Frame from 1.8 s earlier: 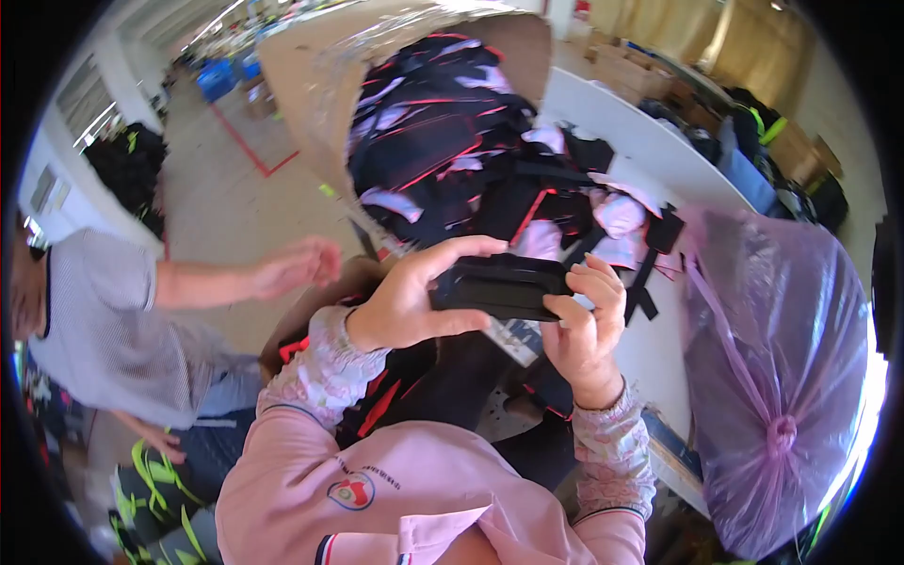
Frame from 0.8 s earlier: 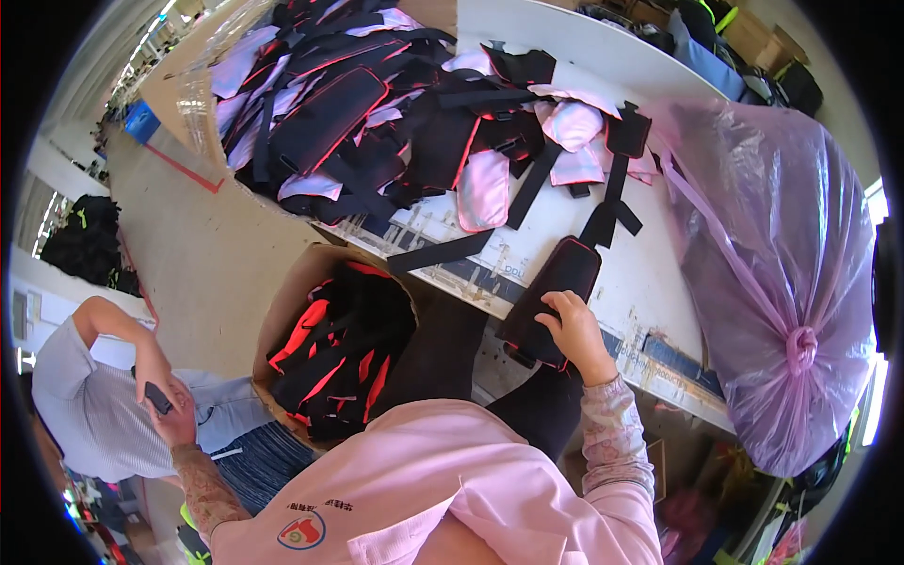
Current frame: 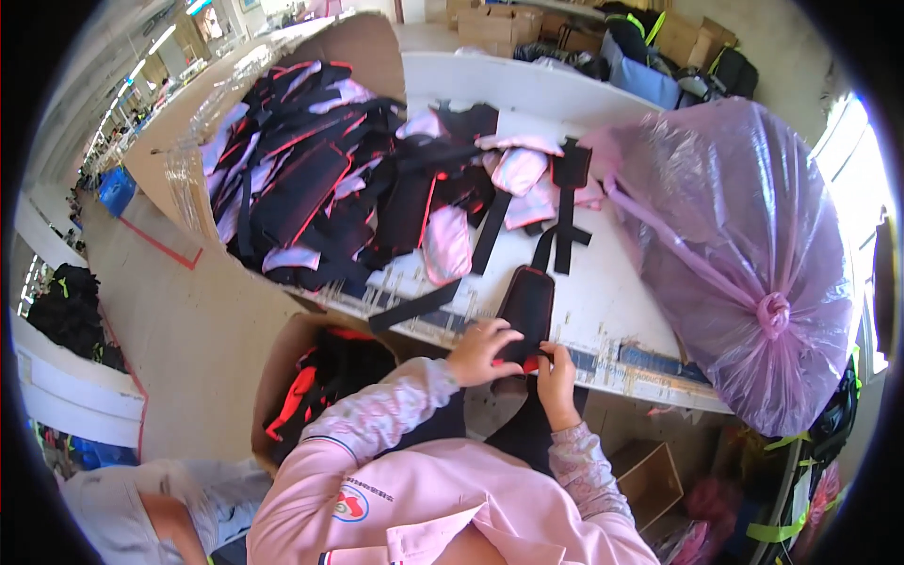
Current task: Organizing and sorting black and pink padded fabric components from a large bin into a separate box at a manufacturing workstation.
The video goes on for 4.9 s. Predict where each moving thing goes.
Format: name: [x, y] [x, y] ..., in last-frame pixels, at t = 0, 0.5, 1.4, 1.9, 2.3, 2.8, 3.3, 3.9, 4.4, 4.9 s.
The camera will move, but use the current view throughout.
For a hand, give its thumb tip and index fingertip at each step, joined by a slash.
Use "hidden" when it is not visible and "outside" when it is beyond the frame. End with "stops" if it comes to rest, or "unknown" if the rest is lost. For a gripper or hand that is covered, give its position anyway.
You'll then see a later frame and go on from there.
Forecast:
black and pink padded strap piece: [525, 314] [511, 297] [491, 288] [499, 291] [492, 323] [461, 287] [467, 342] [324, 354] [310, 415] hidden
left hand: [514, 367]/[512, 340] [496, 338]/[501, 323] [466, 306]/[483, 310] [462, 316]/[478, 316] [463, 318]/[488, 329] [434, 282]/[455, 288] [472, 338]/[468, 331] [301, 299]/[295, 311] [236, 422]/[231, 422] [346, 328]/[345, 322]
right hand: [543, 359]/[543, 351] [533, 332]/[534, 328] [511, 311]/[512, 306] [525, 317]/[530, 317] [534, 321]/[538, 324] [498, 322]/[488, 315] [459, 365]/[486, 331] [364, 402]/[388, 401] [360, 418]/[357, 403] [549, 199]/[571, 177]

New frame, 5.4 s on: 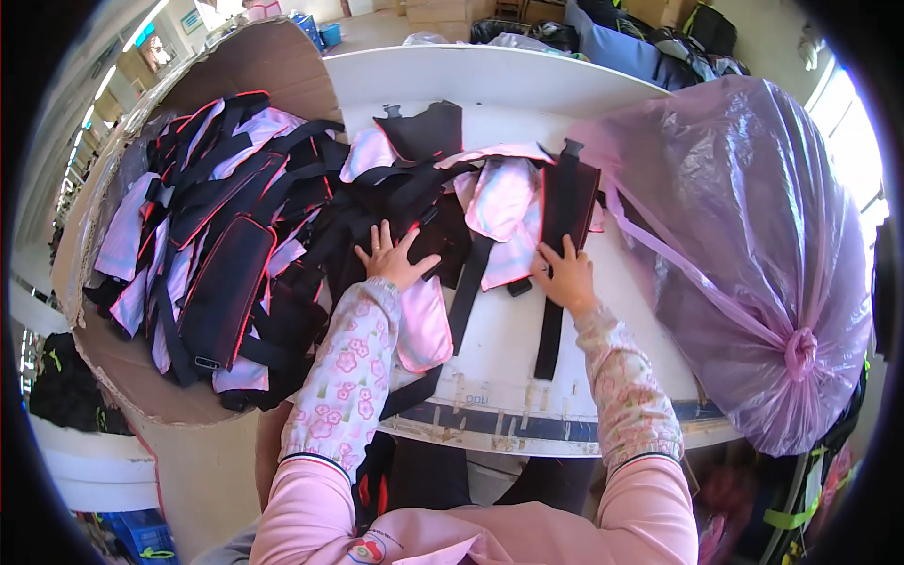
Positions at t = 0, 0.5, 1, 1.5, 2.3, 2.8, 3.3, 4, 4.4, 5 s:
black and pink padded strap piece: [568, 202] [537, 374] [534, 452] [511, 419] [494, 419] [516, 422] [502, 485] [459, 517] [436, 538] [427, 480]
left hand: [439, 263]/[413, 229] [434, 326]/[428, 295] [466, 453]/[467, 448] [493, 426]/[494, 419] [496, 431]/[499, 419] [473, 424]/[483, 413] [465, 428]/[489, 425] [437, 470]/[460, 473] [402, 464]/[432, 468] [414, 463]/[424, 436]
right hand: [538, 273]/[546, 247] [495, 380]/[493, 362] [562, 394]/[568, 389] [536, 409]/[547, 394] [521, 435]/[526, 428] [523, 423]/[524, 422] [531, 447]/[525, 438] [547, 453]/[538, 450] [527, 445]/[503, 449] [482, 456]/[463, 455]

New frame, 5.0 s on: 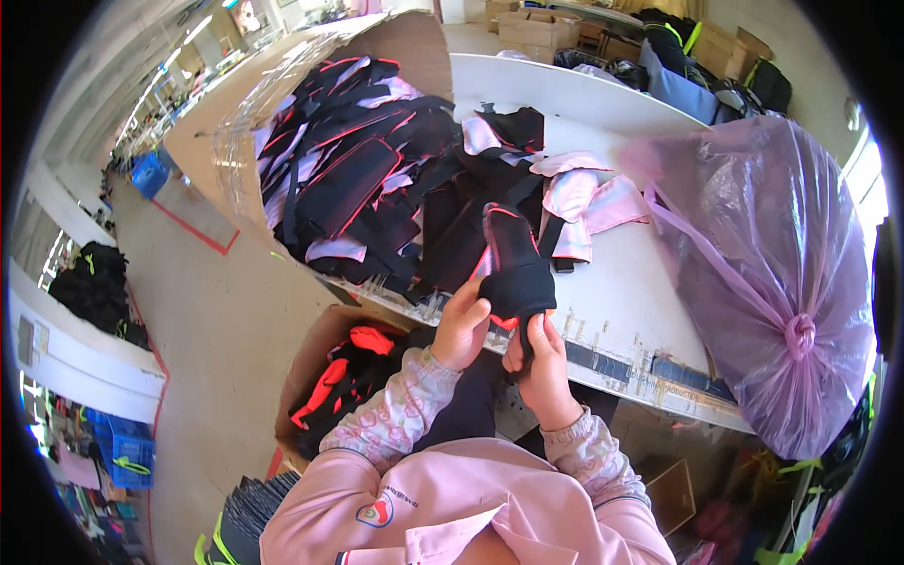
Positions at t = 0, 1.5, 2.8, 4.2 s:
black and pink padded strap piece: [514, 271] [375, 367] hidden hidden
black and pink padded strap piece: [497, 276] [497, 276] [489, 273] [554, 318]
left hand: [489, 302]/[499, 287] [338, 321]/[335, 333] [473, 320]/[469, 302] [534, 372]/[540, 345]
right hand: [538, 315]/[523, 317] [400, 402]/[421, 398] [498, 308]/[491, 294] [535, 383]/[548, 372]

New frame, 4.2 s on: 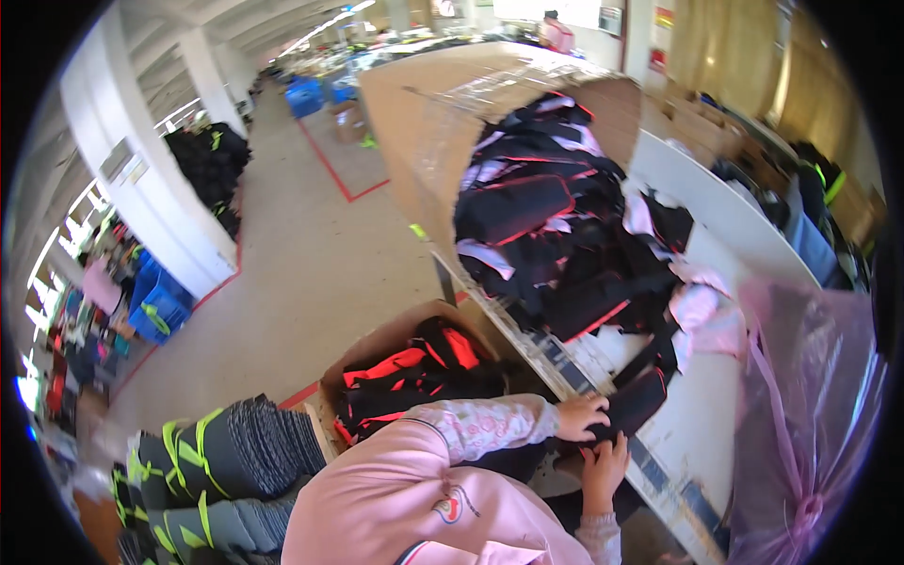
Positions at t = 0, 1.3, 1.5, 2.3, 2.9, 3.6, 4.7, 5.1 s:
black and pink padded strap piece: [631, 404] [647, 406] [633, 403] [660, 400] [637, 405] [626, 384] [412, 376] hidden
left hand: [590, 443]/[607, 423] [615, 418]/[622, 403] [612, 404]/[626, 400] [621, 395]/[628, 400] [606, 362]/[627, 386] [604, 368]/[608, 357] [319, 348]/[316, 348] [394, 347]/[389, 339]
right hand: [586, 453]/[602, 449] [643, 430]/[643, 426] [645, 432]/[649, 425] [677, 416]/[669, 413] [656, 411]/[642, 416] [606, 405]/[622, 400] [522, 390]/[530, 371] [671, 312]/[696, 327]

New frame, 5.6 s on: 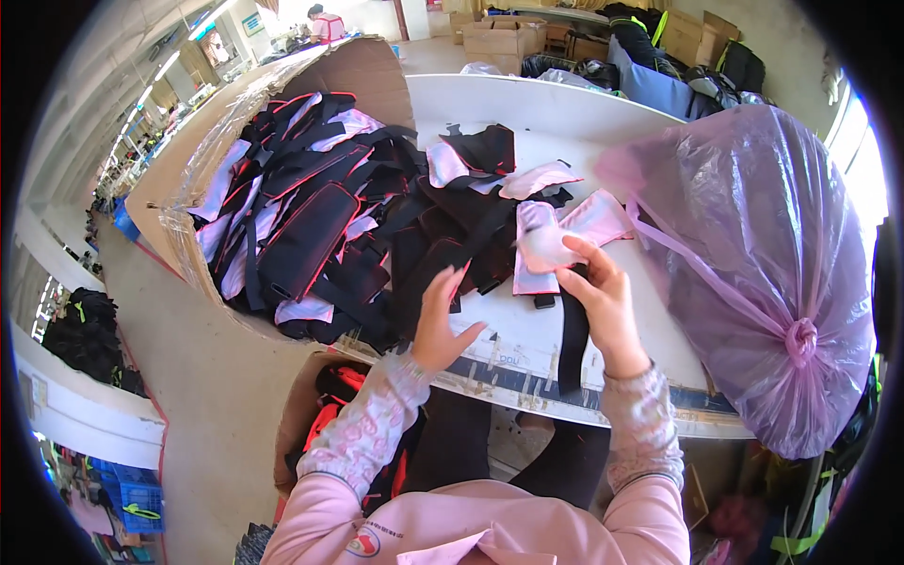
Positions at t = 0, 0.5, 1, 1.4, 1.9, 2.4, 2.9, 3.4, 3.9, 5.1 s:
black and pink padded strap piece: [548, 249] [519, 340] [520, 346] [542, 339] [536, 368] [536, 345] [524, 374] [501, 357] [496, 380] [337, 449]
left hand: [481, 324]/[463, 281] [509, 361]/[500, 336] [512, 385]/[509, 377] [510, 377]/[505, 360] [520, 377]/[540, 371] [501, 362]/[513, 364] [475, 363]/[498, 360] [456, 346]/[480, 350] [487, 374]/[492, 373] [349, 468]/[321, 454]
right hand: [562, 274]/[566, 243] [519, 411]/[528, 377] [536, 385]/[541, 380] [544, 374]/[543, 368] [571, 370]/[569, 368] [562, 362]/[543, 347] [568, 367]/[561, 374] [557, 360]/[539, 358] [490, 398]/[519, 362] [548, 297]/[537, 264]

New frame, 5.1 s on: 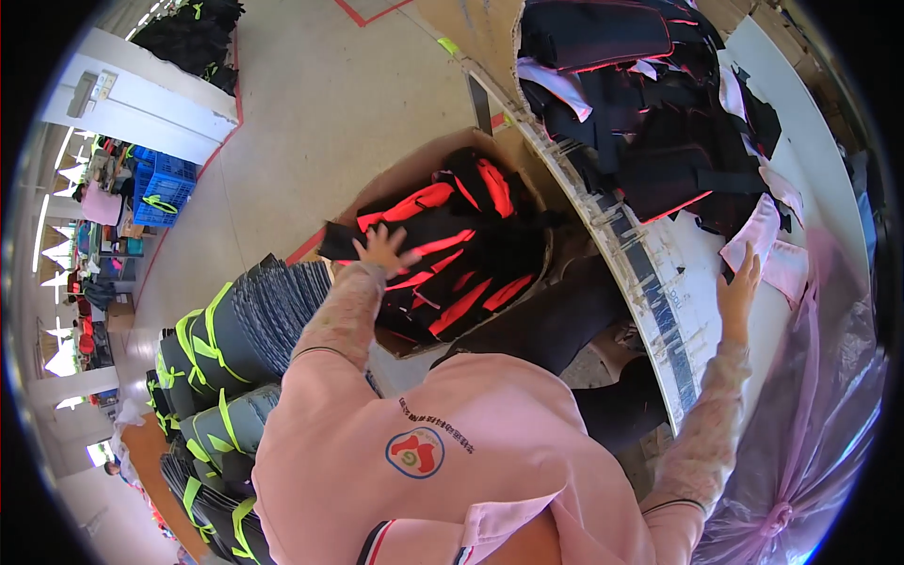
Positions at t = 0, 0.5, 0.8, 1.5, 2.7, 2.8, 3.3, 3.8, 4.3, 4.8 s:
black and pink padded strap piece: [753, 234] [750, 243] [746, 251] [706, 299] [692, 297] [690, 297] [695, 290] [689, 288] [695, 306] [720, 336]
left hand: [415, 260]/[395, 228] [457, 316]/[436, 290] [553, 258]/[559, 256] [670, 335]/[695, 307] [655, 351]/[680, 320] [657, 353]/[681, 321] [664, 315]/[674, 312] [659, 269]/[662, 269] [680, 265]/[688, 277] [702, 293]/[704, 300]
right hand: [725, 275]/[746, 245] [726, 289]/[732, 255] [713, 300]/[727, 275] [676, 338]/[705, 326] [650, 349]/[662, 348] [654, 349]/[665, 348] [654, 334]/[682, 324] [691, 309]/[697, 308] [719, 333]/[727, 338] [733, 359]/[731, 361]

